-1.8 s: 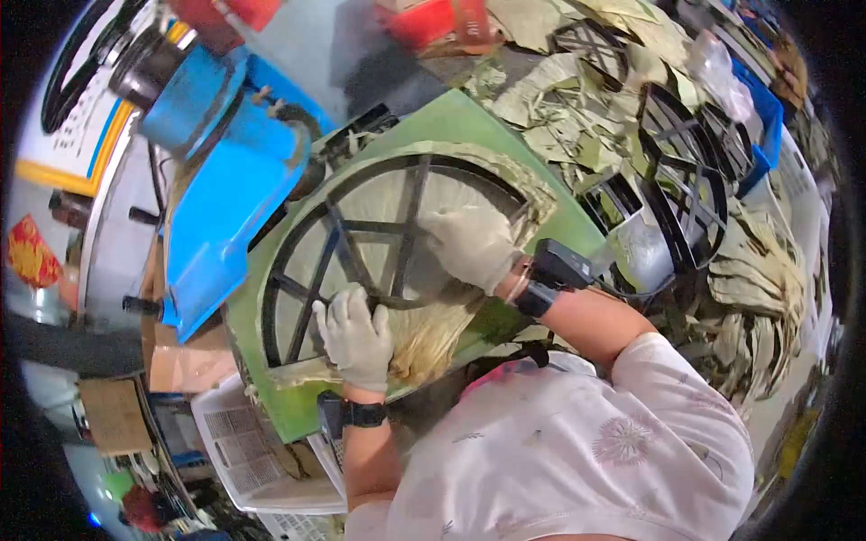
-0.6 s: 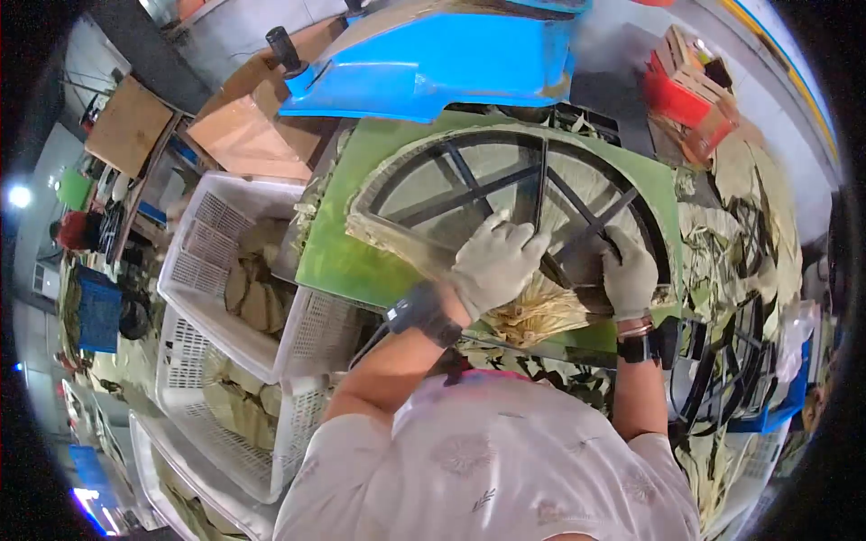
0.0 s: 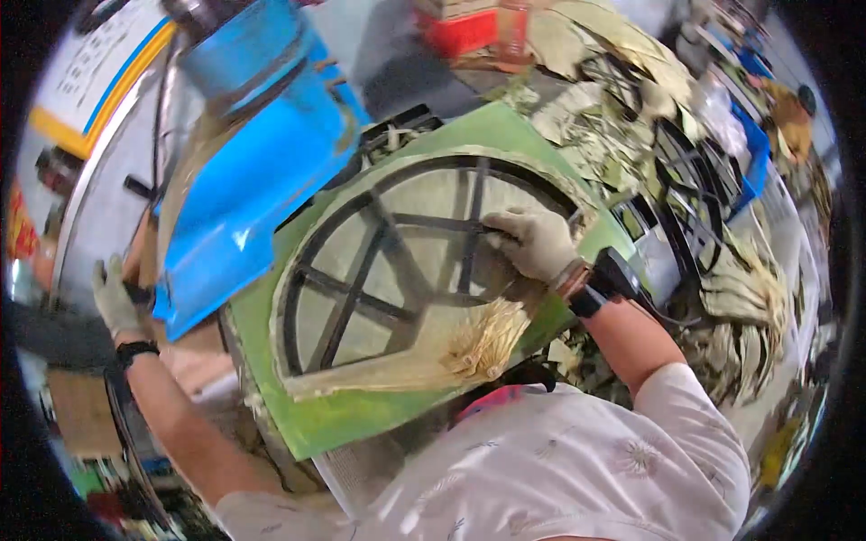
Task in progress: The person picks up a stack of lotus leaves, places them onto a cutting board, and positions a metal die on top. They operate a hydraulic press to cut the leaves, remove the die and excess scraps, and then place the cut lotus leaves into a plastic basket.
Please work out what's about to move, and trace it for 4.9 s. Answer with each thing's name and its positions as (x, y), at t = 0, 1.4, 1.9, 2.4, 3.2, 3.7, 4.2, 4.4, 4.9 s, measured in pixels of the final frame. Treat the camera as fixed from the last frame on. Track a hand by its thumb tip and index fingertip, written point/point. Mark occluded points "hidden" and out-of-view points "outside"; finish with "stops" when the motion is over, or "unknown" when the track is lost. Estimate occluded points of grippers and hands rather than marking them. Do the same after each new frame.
blue hydraulic press swing arm: (244, 183) (360, 251) (417, 219) (432, 197) (364, 260) (299, 281) (292, 272) (287, 271) (248, 189)
black fan-shaped metal die: (474, 227) (486, 213) stops
left hand: (116, 258)/(107, 260) (243, 463)/(219, 426) (446, 403)/(421, 370) (490, 374)/(459, 340) (208, 441)/(214, 418) (170, 365)/(162, 355) (148, 384)/(151, 354) (130, 360)/(146, 339) (170, 387)/(164, 387)
right hand: (493, 239)/(489, 222) (601, 328)/(530, 290) (635, 118)/(599, 124) (615, 107)/(590, 118) (532, 343)/(480, 353) (292, 442)/(292, 448) (366, 435)/(349, 369) (465, 359)/(456, 312) (495, 326)/(473, 309)

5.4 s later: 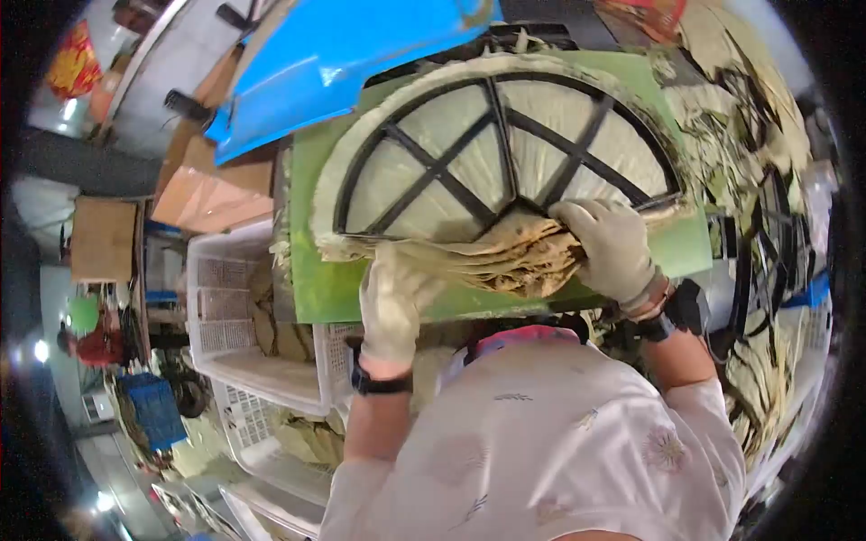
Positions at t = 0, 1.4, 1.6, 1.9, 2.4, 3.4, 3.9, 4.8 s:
black fan-shaped metal die: (436, 169) (436, 169) (436, 169) (436, 169) (436, 169) (418, 185) (437, 184) (727, 147)
black fan-shaped metal die: (579, 153) (579, 153) (579, 153) (552, 204) (671, 131) (729, 197) stops
lotus leaf scraps: (521, 254) (794, 384) (771, 379) stops
left hand: (386, 250)/(403, 240) (543, 271)/(523, 242) (555, 278)/(531, 240) (584, 307)/(580, 250) (578, 289)/(560, 234) (503, 265)/(452, 230) (494, 277)/(436, 222) (528, 279)/(489, 239)

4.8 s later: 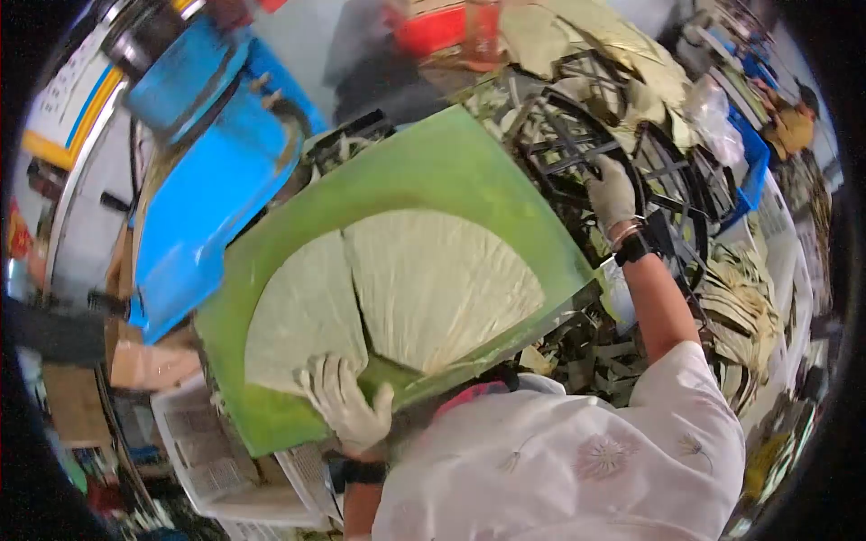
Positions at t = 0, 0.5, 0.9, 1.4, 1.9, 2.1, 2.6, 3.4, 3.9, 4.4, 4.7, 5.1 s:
black fan-shaped metal die: (571, 149) (583, 184) stops
stack of dried lotus leaves: (440, 284) (401, 312) (352, 339) (305, 335) (278, 438) (293, 432) (335, 350) (273, 470) outside (336, 520) (347, 524) (347, 524)
fan-shaped stack of lotus leaves: (304, 311) (304, 311) (304, 311) (305, 339) (293, 426) (309, 416) (331, 323) (272, 457) outside (340, 516) hidden hidden
left hand: (388, 382)/(344, 361) (432, 403)/(403, 375) (321, 394)/(312, 376) (285, 461)/(284, 450) (288, 470)/(283, 450) (289, 466)/(285, 441) (311, 423)/(306, 394) (320, 520)/(292, 515) outside (322, 539)/outside outside outside
right hand: (581, 171)/(590, 156) (421, 263)/(421, 224) (431, 233)/(400, 218) (294, 274)/(305, 238) (299, 402)/(300, 367) (369, 447)/(366, 436) (413, 376)/(395, 368) (395, 338)/(362, 331) (284, 366)/(284, 335) (279, 364)/(281, 331) (260, 481)/(244, 468) (356, 498)/(334, 491)

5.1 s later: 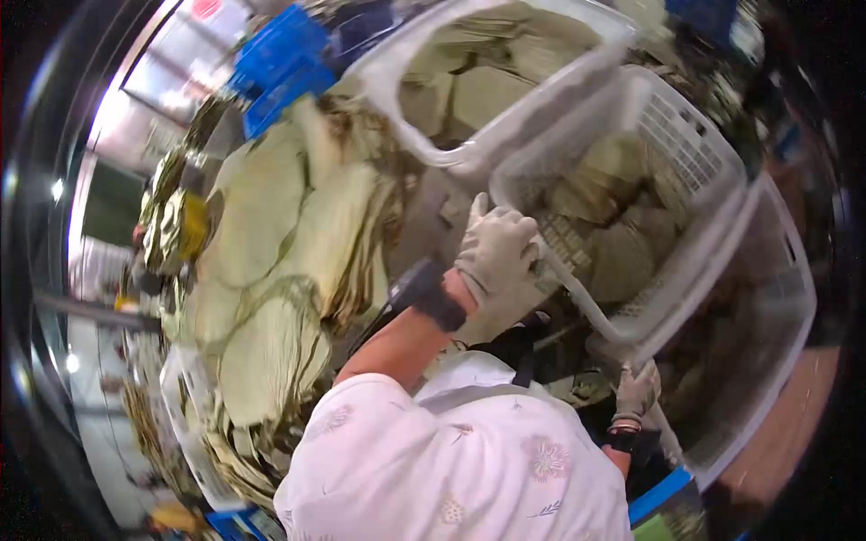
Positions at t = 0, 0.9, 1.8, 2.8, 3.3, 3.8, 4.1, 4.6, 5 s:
stack of green-edged lotus leaves: (271, 354) (274, 354) (207, 326) (568, 305) (746, 420) (737, 447) (696, 487) (636, 508) outside
left hand: (534, 246)/(532, 236) (251, 398)/(247, 403) (179, 377)/(182, 366) (435, 435)/(461, 388) (580, 471)/(632, 426) (668, 438)/(696, 420) (680, 450)/(681, 445) (679, 474)/(682, 476) (671, 527)/(670, 534)
right hand: (629, 366)/(651, 361) (655, 325)/(665, 334) (660, 325)/(671, 331) (629, 446)/(642, 400) outside/(697, 518) outside outside outside outside

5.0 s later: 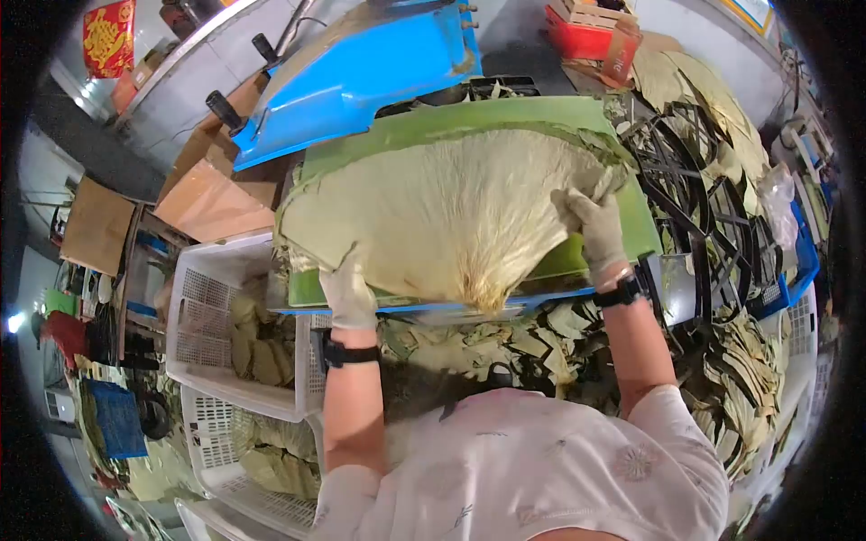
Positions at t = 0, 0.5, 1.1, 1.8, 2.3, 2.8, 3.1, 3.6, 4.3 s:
black fan-shaped metal die: (667, 176) (667, 176) (667, 176) (664, 145) (441, 162) (419, 172) stops
stack of green-edged lotus leaves: (453, 210) (469, 198) (467, 203) (460, 199) (472, 201) stops
left hand: (359, 256)/(365, 240) (331, 212)/(314, 202) (511, 250)/(505, 230) (507, 247)/(497, 225) (508, 252)/(498, 227) (510, 250)/(503, 225) (506, 252)/(497, 226) (513, 251)/(493, 230) (506, 260)/(495, 232)
right hand: (567, 193)/(566, 186) (569, 193)/(577, 179) (602, 177)/(610, 171) (671, 158)/(674, 151) (463, 162)/(454, 150) (442, 172)/(435, 158) (593, 127)/(592, 118) (696, 150)/(697, 152) (710, 134)/(708, 137)

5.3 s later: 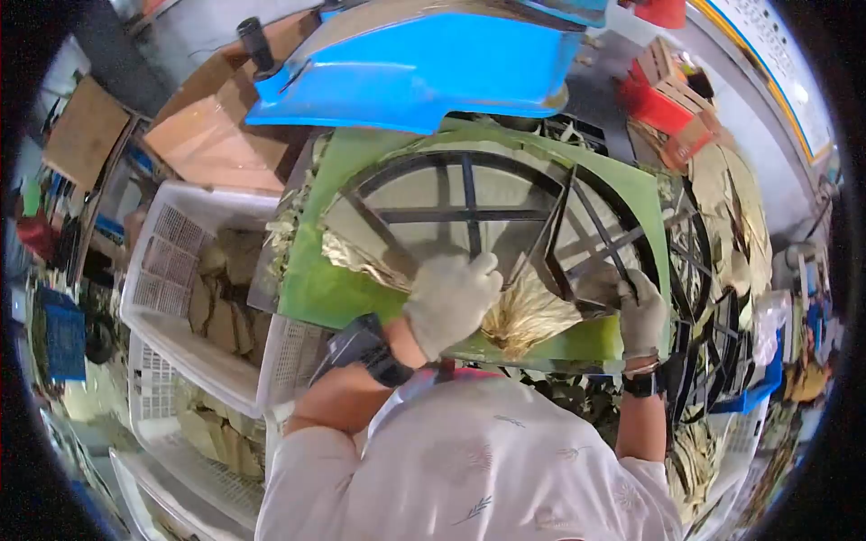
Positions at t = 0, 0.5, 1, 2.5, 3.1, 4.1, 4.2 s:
black fan-shaped metal die: (470, 216) (465, 212) (462, 205) (482, 214) (451, 203) stops
small black fan-shaped metal die: (602, 246) (608, 245) (653, 242) (613, 237) (619, 234) (590, 213) (577, 205)
left hand: (491, 296)/(481, 293) (498, 282)/(492, 283) (516, 282)/(512, 256) (549, 342)/(569, 319) (518, 275)/(516, 252) (339, 84)/(311, 54) (292, 41)/(256, 21)
right hand: (621, 286)/(629, 274) (622, 287)/(630, 272) (627, 282)/(637, 266) (598, 255)/(594, 246) (594, 254)/(591, 239) (589, 245)/(593, 229) (588, 245)/(592, 231)

